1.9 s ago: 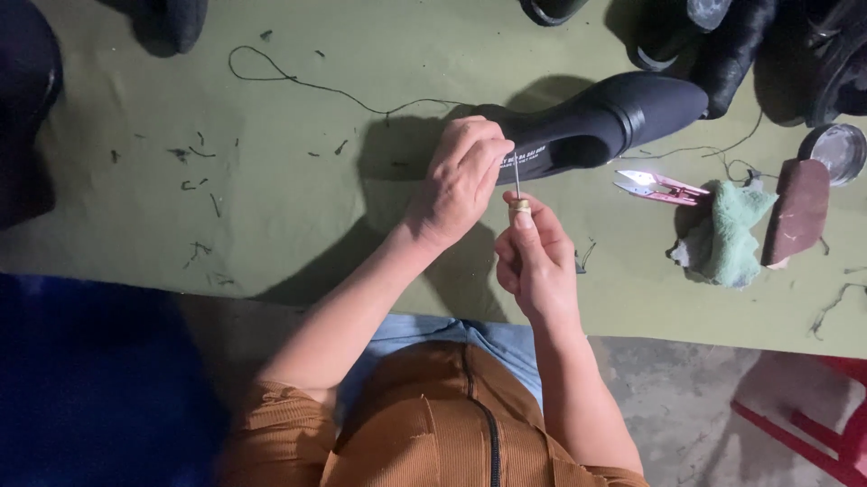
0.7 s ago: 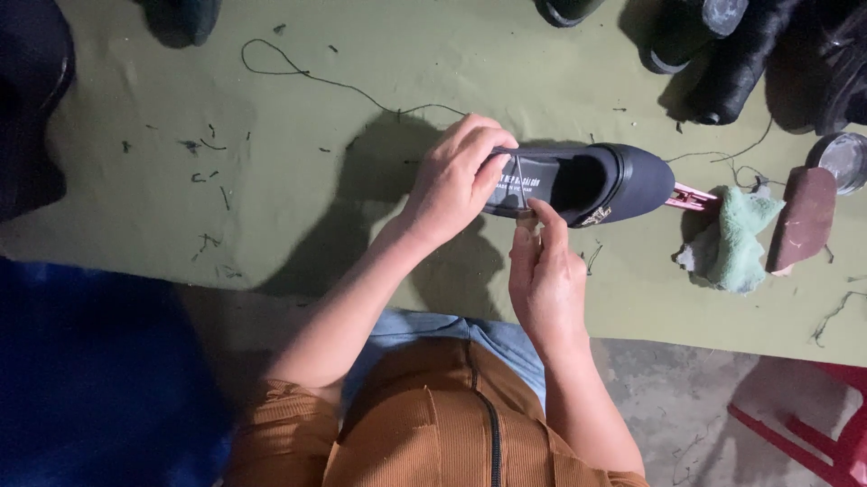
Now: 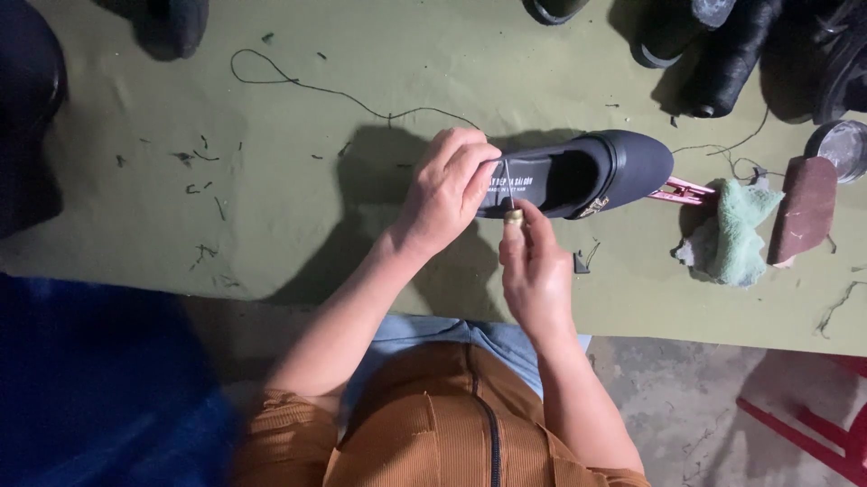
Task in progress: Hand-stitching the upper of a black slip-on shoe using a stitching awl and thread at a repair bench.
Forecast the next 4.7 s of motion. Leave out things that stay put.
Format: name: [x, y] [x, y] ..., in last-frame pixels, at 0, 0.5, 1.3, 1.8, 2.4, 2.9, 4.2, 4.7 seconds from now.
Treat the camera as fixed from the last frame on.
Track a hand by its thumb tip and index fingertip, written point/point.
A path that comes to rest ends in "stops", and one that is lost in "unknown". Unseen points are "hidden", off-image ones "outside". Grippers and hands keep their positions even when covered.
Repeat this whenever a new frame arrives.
black slip-on shoe with gold ornament: [561, 176] [565, 178] [572, 177] [563, 198] stops
stitching awl with wooden handle: [513, 214] [511, 209] [514, 196] [511, 214] [508, 222] stops
left hand: [493, 161]/[498, 155] [495, 166]/[500, 162] [499, 177]/[504, 170] [493, 188]/[488, 168] [436, 169]/[481, 161] [454, 170]/[467, 171] [442, 166]/[443, 188] [473, 142]/[468, 171]
right hand: [511, 227]/[512, 204] [507, 228]/[515, 201] [521, 209]/[510, 187] [504, 235]/[527, 206] stops

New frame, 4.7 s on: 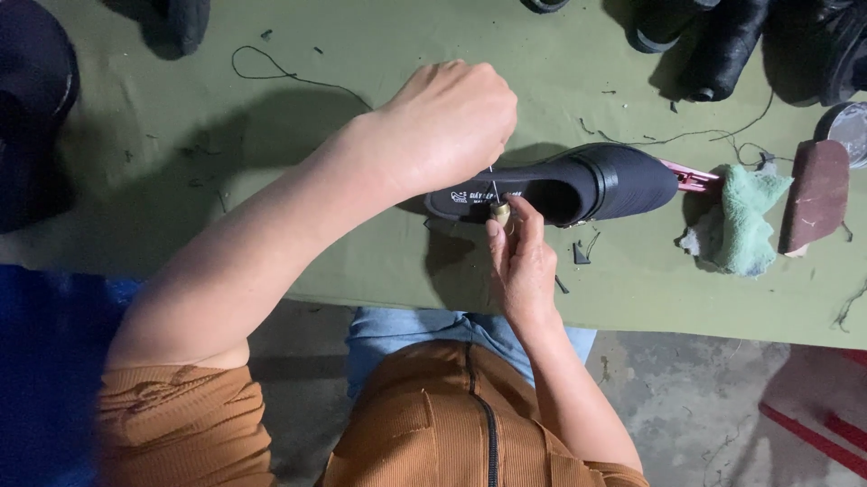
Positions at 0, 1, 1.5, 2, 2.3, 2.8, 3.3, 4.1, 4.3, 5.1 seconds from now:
stitching awl with wooden handle: [499, 207] [499, 208] [499, 205] [499, 206] [499, 205] [500, 205] [497, 213] [504, 228] [506, 227] [511, 226]
left hand: [459, 124]/[454, 153] [438, 108]/[442, 137] [451, 153]/[448, 175] [488, 107]/[501, 128] [446, 115]/[455, 139] [470, 182]/[477, 166] [474, 182]/[473, 177] [478, 169]/[477, 167] [481, 164]/[481, 155] [480, 157]/[491, 151]
right hand: [496, 228]/[512, 201] [494, 227]/[512, 200] [492, 225]/[509, 198] [495, 227]/[513, 199] [494, 225]/[513, 198] [496, 224]/[509, 197] [496, 232]/[505, 208] [517, 244]/[492, 229] [520, 242]/[493, 227] [514, 240]/[511, 223]

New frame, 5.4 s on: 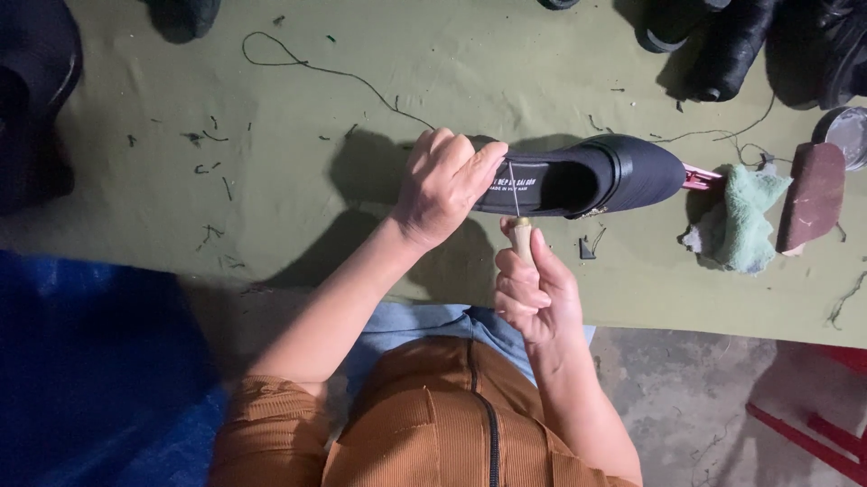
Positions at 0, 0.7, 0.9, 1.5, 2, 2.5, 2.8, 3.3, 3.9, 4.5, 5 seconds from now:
stitching awl with wooden handle: [520, 222] [521, 227] [528, 224] [538, 224] [546, 220] [546, 228] [549, 232] [550, 217] [543, 228] stops
left hand: [497, 151]/[505, 146] [501, 145]/[510, 142] [500, 146]/[510, 141] [499, 147]/[509, 139] [500, 147]/[511, 141] [499, 149]/[509, 140] [498, 149]/[509, 140] [488, 140]/[494, 130] [484, 119]/[494, 129] [489, 100]/[502, 102] [473, 92]/[487, 96]
right hand: [537, 236]/[507, 219] [516, 247]/[525, 222] [528, 244]/[538, 217] [538, 245]/[547, 217] [546, 238]/[562, 209] [550, 246]/[555, 221] [551, 248]/[557, 226] [554, 234]/[561, 210] [545, 248]/[553, 227] stops

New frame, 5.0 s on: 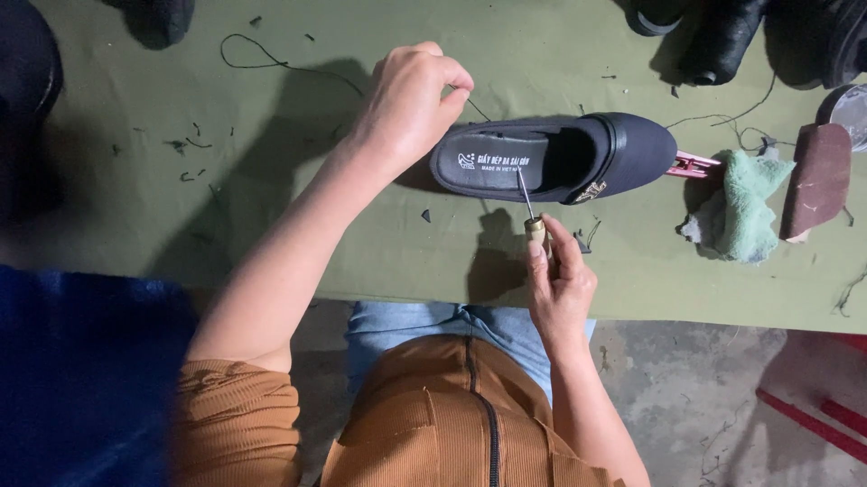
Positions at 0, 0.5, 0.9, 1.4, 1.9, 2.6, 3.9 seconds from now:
stitching awl with wooden handle: [534, 223] [532, 221] [533, 226] [519, 218] [517, 221] [523, 215] [524, 187]
left hand: [454, 87]/[469, 90] [475, 127]/[485, 92] [485, 132]/[489, 120] [483, 142]/[483, 135] [482, 148]/[484, 139] [491, 147]/[497, 133] [485, 144]/[490, 127]
right hand: [534, 245]/[542, 222] [532, 242]/[541, 221] [535, 247]/[543, 223] [527, 239]/[529, 203] [524, 241]/[527, 205] [531, 239]/[528, 206] [542, 219]/[532, 191]

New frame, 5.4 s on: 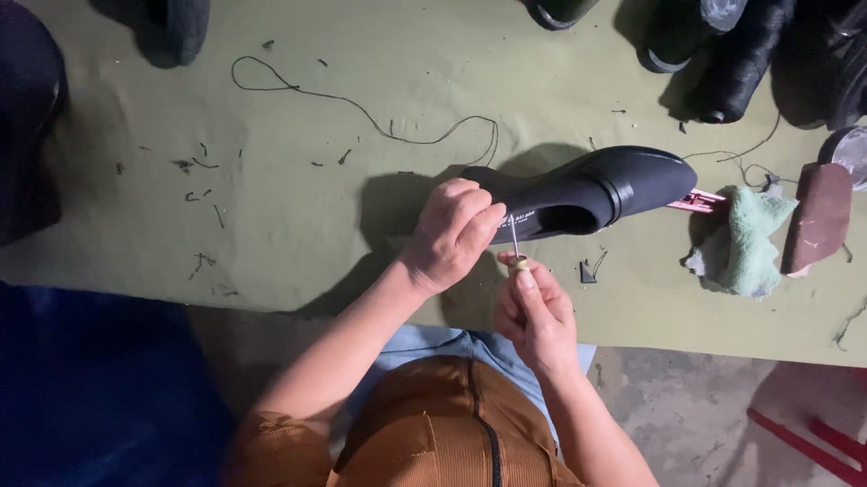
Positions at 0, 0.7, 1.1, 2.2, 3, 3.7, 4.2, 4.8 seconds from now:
black slip-on shoe with gold ornament: [572, 193] [572, 192] [580, 212] [575, 203] [583, 172] [569, 234] [570, 222] [572, 217]
stitching awl with wooden handle: [519, 262] [529, 268] [526, 287] [527, 269] [527, 265] [511, 279] [520, 252] [515, 246]
left hand: [499, 215]/[503, 207] [500, 220]/[508, 217] [500, 223]/[516, 226] [498, 219]/[505, 212] [508, 220]/[514, 218] [508, 215]/[513, 210] [514, 187]/[517, 180] [499, 189]/[505, 176]
right hand: [524, 274]/[500, 255] [529, 282]/[512, 262] [527, 302]/[509, 281] [523, 284]/[532, 261] [525, 283]/[515, 260] [509, 298]/[496, 269] [519, 271]/[506, 245] [512, 262]/[505, 236]

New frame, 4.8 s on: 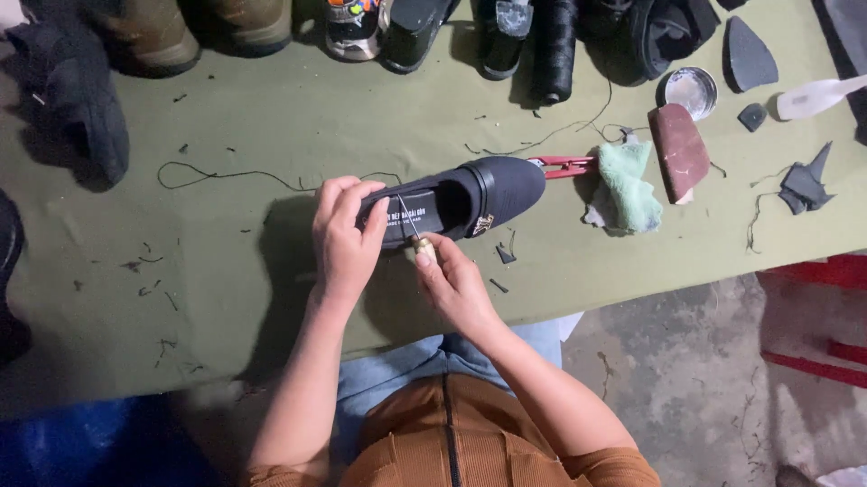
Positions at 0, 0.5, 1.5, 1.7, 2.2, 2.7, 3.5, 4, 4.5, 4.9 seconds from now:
black slip-on shoe with gold ornament: [447, 202] [447, 203] [437, 202] [438, 201] [440, 205] [440, 192] [438, 186] stops
right hand: [419, 255]/[412, 237] [420, 259]/[423, 231] [425, 247]/[418, 230] [426, 245]/[417, 232] [423, 257]/[417, 247] [423, 255]/[430, 242] [422, 249]/[434, 230] [420, 246]/[434, 227] [418, 244]/[434, 225] [429, 228]/[415, 228]

